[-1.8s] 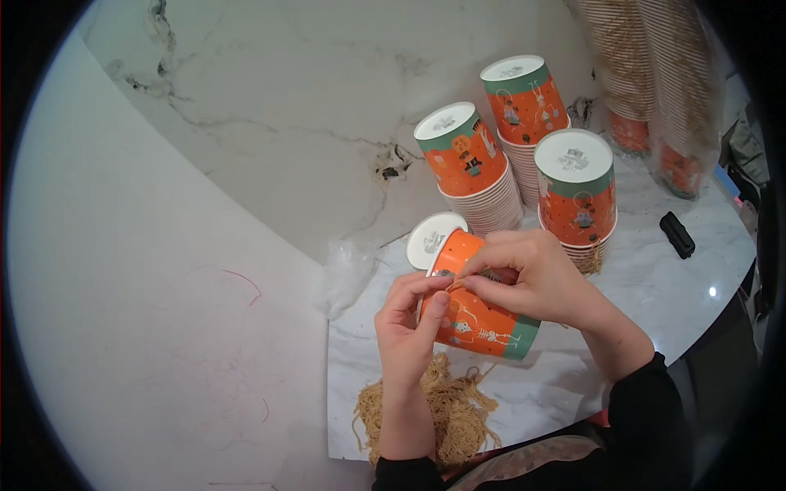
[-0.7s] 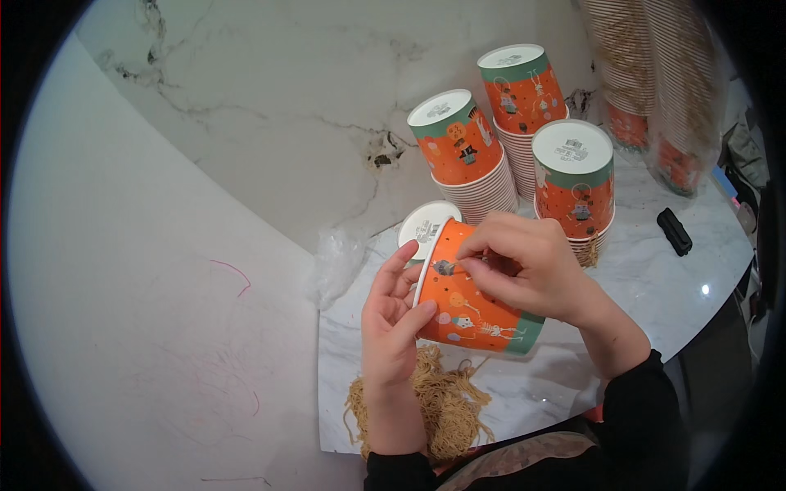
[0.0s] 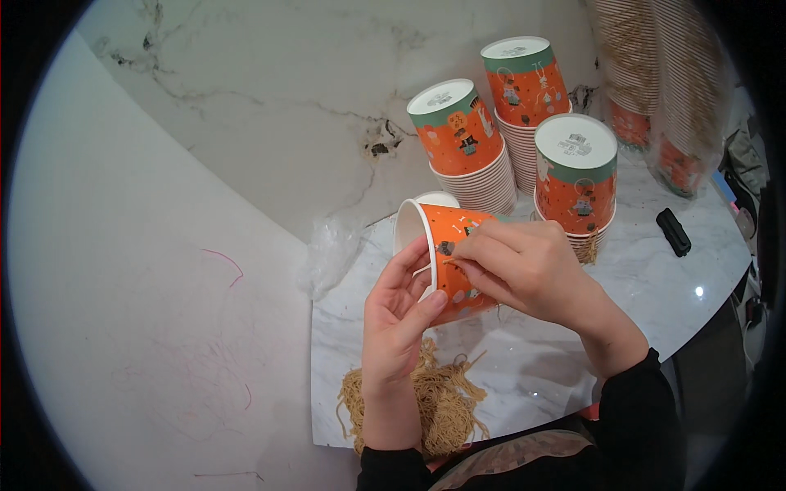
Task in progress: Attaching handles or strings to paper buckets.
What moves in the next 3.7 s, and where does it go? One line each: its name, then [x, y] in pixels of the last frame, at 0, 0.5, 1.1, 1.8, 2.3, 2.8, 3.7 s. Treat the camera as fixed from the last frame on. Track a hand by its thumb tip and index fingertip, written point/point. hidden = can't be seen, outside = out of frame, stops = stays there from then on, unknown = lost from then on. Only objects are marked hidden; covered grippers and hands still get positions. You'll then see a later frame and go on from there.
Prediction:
orange printed paper bucket: [457, 268] [452, 285] [456, 296] [479, 340] [507, 346] stops
piece of tan twine: [451, 252] [442, 252] [448, 254] [450, 271] [460, 298] [441, 300] [446, 300]
left hand: [444, 294]/[424, 236] [421, 271]/[433, 250] [409, 256]/[411, 252] [439, 259]/[438, 255] [437, 285]/[453, 254] [422, 305]/[421, 270] [439, 318]/[447, 294]
right hand: [472, 266]/[468, 254] [467, 267]/[461, 255] [469, 260]/[461, 248] [459, 281]/[459, 270] [473, 301]/[467, 292] [468, 310]/[461, 302] [471, 304]/[466, 299]

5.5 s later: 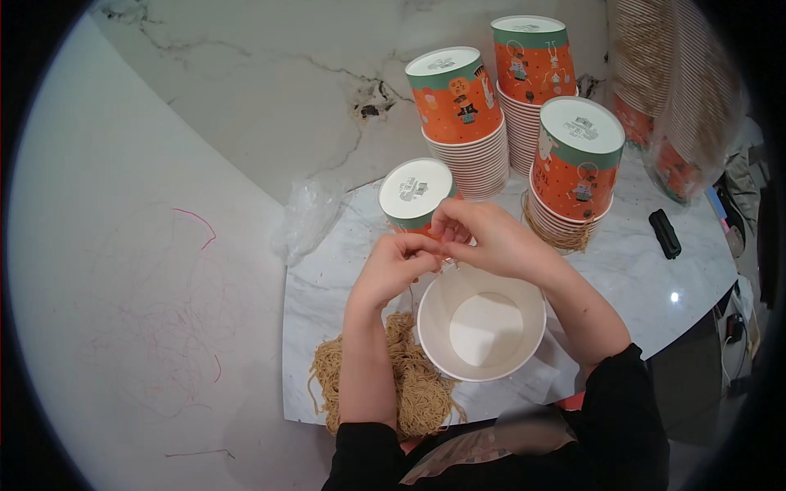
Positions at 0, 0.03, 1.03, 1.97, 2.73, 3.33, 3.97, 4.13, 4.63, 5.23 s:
orange printed paper bucket: [483, 319] [483, 319] [477, 316] [464, 307] [452, 302] [440, 300] [438, 293] [439, 293] [437, 298] [441, 301]
piece of tan twine: [413, 287] [413, 287] [405, 285] [442, 240] [435, 252] [428, 238] [429, 230] [430, 228] [422, 236] [413, 229]
left hand: [436, 261]/[442, 253] [436, 260]/[442, 253] [428, 247]/[428, 245] [434, 224]/[429, 220] [425, 245]/[418, 234] [421, 234]/[411, 227] [418, 229]/[410, 221] [416, 234]/[414, 229] [415, 230]/[416, 234] [405, 218]/[406, 221]
right hand: [446, 248]/[444, 234] [444, 250]/[443, 235] [439, 258]/[444, 248] [444, 228]/[450, 224] [434, 243]/[440, 237] [432, 236]/[435, 232] [432, 229]/[428, 227] [432, 225]/[429, 223] [429, 238]/[425, 225] [440, 249]/[433, 237]

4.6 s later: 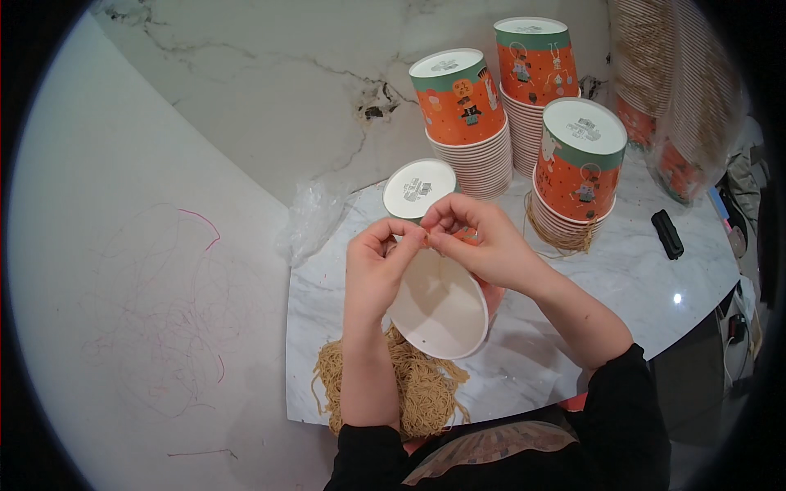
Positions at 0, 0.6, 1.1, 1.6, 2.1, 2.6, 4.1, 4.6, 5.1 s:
orange printed paper bucket: [442, 298] [446, 301] [454, 307] [446, 305] [446, 305] [436, 315] [417, 325] [463, 280] [480, 271]
piece of tan twine: [427, 236] [419, 229] [428, 238] [427, 260] [429, 262] [411, 269] [401, 289] [422, 246] [441, 286]
left hand: [420, 230]/[422, 234] [411, 218]/[411, 221] [415, 218]/[414, 220] [418, 226]/[417, 226] [418, 232]/[416, 232] [398, 239]/[384, 228] [401, 249]/[369, 250] [383, 298]/[357, 283] [393, 302]/[396, 291]
right hand: [434, 238]/[430, 225] [445, 249]/[438, 237] [445, 254]/[445, 243] [429, 241]/[432, 237] [429, 243]/[433, 247] [423, 273]/[428, 272] [410, 339]/[403, 287] [481, 215]/[472, 205] [474, 213]/[460, 201]

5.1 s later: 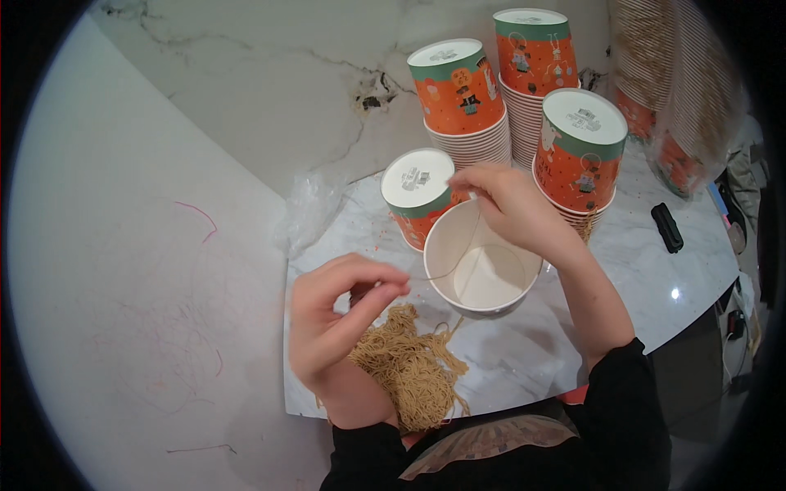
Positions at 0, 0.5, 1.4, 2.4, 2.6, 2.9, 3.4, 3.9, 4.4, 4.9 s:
orange printed paper bucket: [481, 260] [489, 257] [489, 257] [490, 256] [489, 263] [464, 255] [460, 254] [457, 251] [451, 259] [460, 265]
piece of tan twine: [442, 274] [439, 240] [442, 256] [500, 213] [511, 179] [450, 230] [443, 234] [446, 229] [439, 242] [459, 230]
left hand: [394, 290]/[397, 278] [405, 260]/[407, 247] [418, 267]/[410, 249] [460, 292]/[472, 267] [449, 278]/[451, 244] [444, 272]/[433, 216] [443, 275]/[429, 214] [427, 249]/[429, 207] [426, 246]/[437, 234] [431, 245]/[432, 240]
right hand: [475, 202]/[461, 189] [467, 230]/[469, 226] [443, 273]/[443, 261] [516, 176]/[516, 163] [539, 189]/[532, 172] [474, 237]/[475, 228] [467, 242]/[467, 230] [468, 238]/[467, 227] [467, 250]/[462, 240] [483, 227]/[480, 217]

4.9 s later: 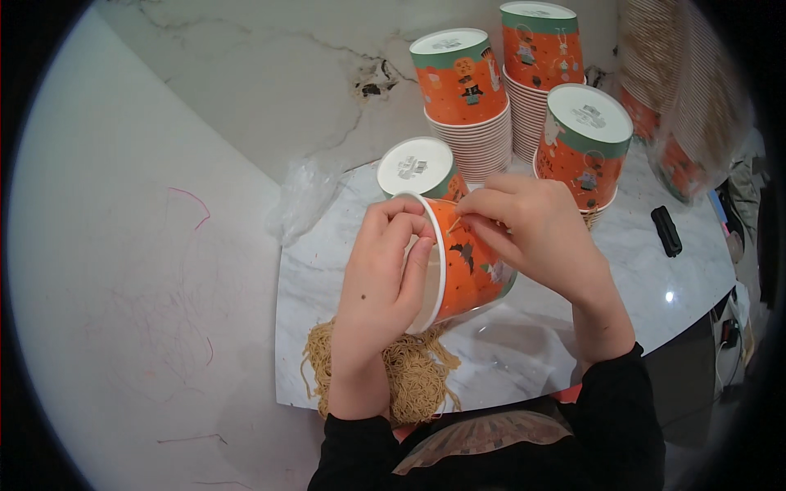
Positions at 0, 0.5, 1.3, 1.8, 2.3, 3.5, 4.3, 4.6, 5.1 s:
orange printed paper bucket: [454, 260] [449, 288] [470, 295] [472, 305] [474, 321] [472, 313] stops
piece of tan twine: [454, 225] [435, 225] [442, 336] [428, 246] [433, 341] [446, 332] [445, 326] [445, 326] [437, 332]
left hand: [424, 239]/[426, 234] [413, 231]/[417, 229] [430, 238]/[436, 225] [408, 244]/[409, 259] [431, 241]/[426, 220] [424, 253]/[418, 241] [423, 242]/[423, 236] [419, 255]/[427, 243] [410, 268]/[404, 259]
right hand: [479, 222]/[476, 212] [435, 248]/[431, 208] [460, 244]/[451, 235] [460, 254]/[455, 245] [452, 258]/[449, 251] [444, 235]/[444, 229] [440, 240]/[441, 234] [443, 241]/[440, 239] [441, 240]/[439, 231]

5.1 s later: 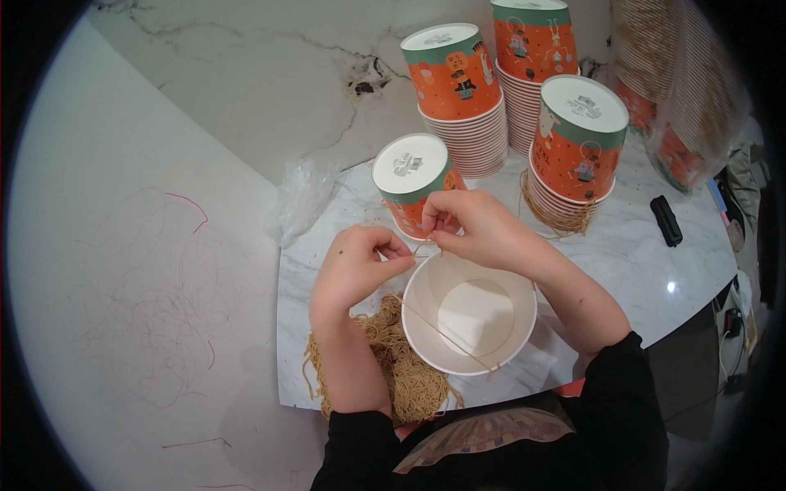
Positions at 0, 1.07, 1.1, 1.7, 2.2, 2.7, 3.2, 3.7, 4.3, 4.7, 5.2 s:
piece of tan twine: [437, 329] [453, 319] [453, 319] [458, 304] [459, 303] [456, 296] stops
left hand: [408, 265]/[403, 256] [426, 249]/[426, 241] [426, 247]/[426, 239] [422, 238]/[425, 234] [424, 234]/[425, 230] [428, 230]/[428, 224] [428, 225]/[426, 217] [430, 226]/[425, 217] [429, 224]/[425, 217] [426, 224]/[421, 214] [421, 225]/[414, 218]
right hand: [439, 236]/[436, 227] [433, 259]/[432, 239] [433, 261]/[433, 240] [429, 253]/[440, 238] [430, 253]/[447, 241] [438, 233]/[444, 226] [444, 220]/[445, 217] [439, 223]/[442, 219] [440, 225]/[442, 221] [435, 225]/[441, 223] [432, 227]/[437, 227]

